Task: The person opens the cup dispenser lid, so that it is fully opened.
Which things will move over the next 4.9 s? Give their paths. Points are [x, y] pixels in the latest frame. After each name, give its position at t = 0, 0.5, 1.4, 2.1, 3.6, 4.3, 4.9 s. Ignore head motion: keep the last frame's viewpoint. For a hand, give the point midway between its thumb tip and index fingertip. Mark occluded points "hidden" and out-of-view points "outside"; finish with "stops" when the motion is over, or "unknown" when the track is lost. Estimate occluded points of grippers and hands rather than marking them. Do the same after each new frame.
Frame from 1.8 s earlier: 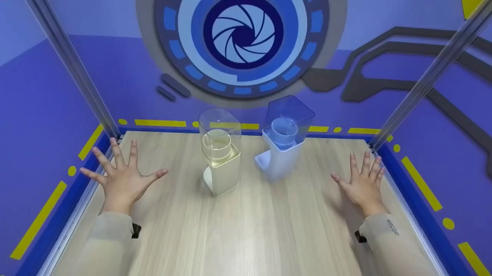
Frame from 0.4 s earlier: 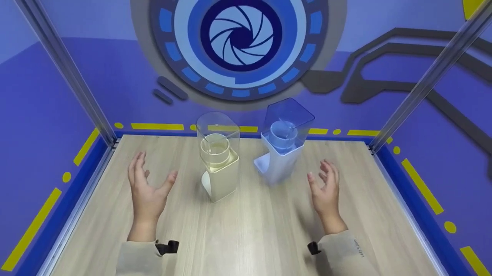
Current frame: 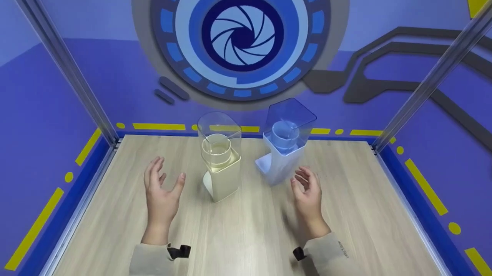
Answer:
cream cup dispenser body: [222, 172] [222, 172] [222, 172] [223, 172] [229, 183] stops
clear dispenser lid: [220, 139] [220, 139] [220, 139] [221, 140] [228, 155] [228, 155] [227, 159]
left hand: [177, 169] [194, 173] [211, 176] [216, 176] [216, 181] [226, 189] [221, 189]
right hand: [298, 175] [270, 175] [248, 164] [243, 166] [257, 179] [244, 172] [245, 179]

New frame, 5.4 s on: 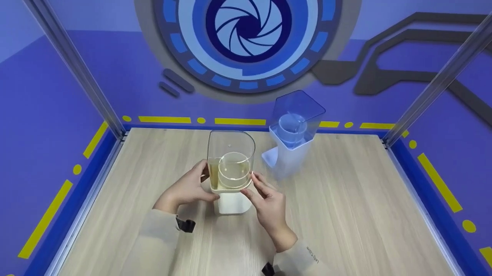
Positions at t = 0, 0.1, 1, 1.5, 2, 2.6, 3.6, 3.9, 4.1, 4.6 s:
left hand: [222, 184] [222, 184] [229, 175] [230, 175] stops
right hand: [250, 184] [249, 185] [236, 154] [234, 158] [236, 158] [237, 155] stops

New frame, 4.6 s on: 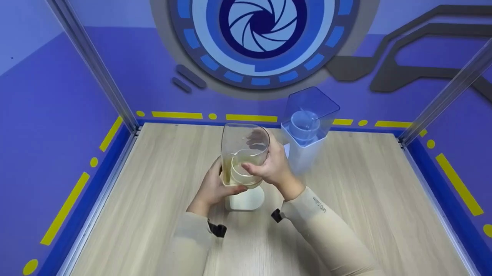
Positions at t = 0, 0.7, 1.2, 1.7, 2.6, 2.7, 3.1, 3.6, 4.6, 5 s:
clear dispenser lid: [245, 153] [244, 153] [247, 148] [253, 127] [240, 116] [241, 117] [242, 125] [240, 136] [242, 143] [242, 143]
left hand: [244, 172] [244, 172] [244, 171] [240, 171] [243, 173] [243, 173] [243, 173] [241, 172] [241, 173] [232, 170]
right hand: [248, 149] [248, 149] [251, 144] [258, 120] [247, 111] [248, 113] [249, 123] [247, 136] [252, 146] [266, 145]

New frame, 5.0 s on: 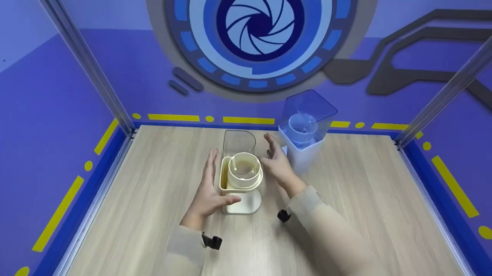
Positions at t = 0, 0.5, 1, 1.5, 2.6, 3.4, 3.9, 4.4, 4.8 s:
blue cup dispenser body: [299, 150] [299, 150] [299, 150] [299, 150] [303, 149] [306, 164] [313, 169] [320, 176] [320, 176]
translucent blue dispenser lid: [307, 117] [307, 117] [307, 117] [307, 117] [308, 118] [310, 134] [318, 138] [329, 143] [330, 143]
left hand: [230, 173] [240, 173] [288, 181] [311, 165] [299, 153] [302, 171] [301, 173] [300, 169] [300, 168]
right hand: [264, 148] [283, 158] [323, 152] [330, 149] [321, 145] [323, 161] [326, 171] [328, 186] [329, 187]

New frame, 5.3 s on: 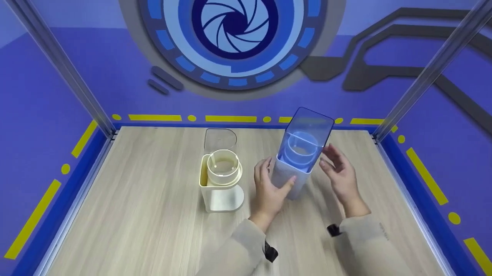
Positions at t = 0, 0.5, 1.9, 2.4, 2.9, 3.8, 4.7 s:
blue cup dispenser body: [294, 169] [294, 167] [301, 180] stops
translucent blue dispenser lid: [306, 138] [304, 138] [310, 153] stops
left hand: [285, 169] [290, 167] [295, 171] [294, 174] stops
right hand: [326, 155] [315, 154] [315, 180] [334, 152] [324, 145] stops

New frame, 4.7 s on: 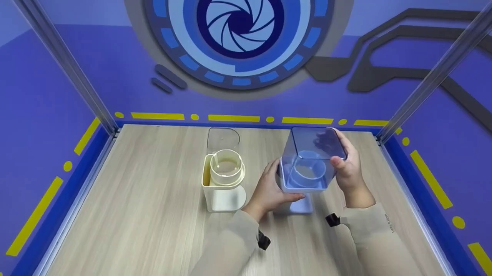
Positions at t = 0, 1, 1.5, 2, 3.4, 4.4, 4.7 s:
translucent blue dispenser lid: [314, 156] [325, 144] [325, 127] [315, 116] [296, 137] [289, 145] [288, 146]
right hand: [331, 145] [346, 134] [346, 117] [330, 110] [310, 134] [300, 143] [302, 145]

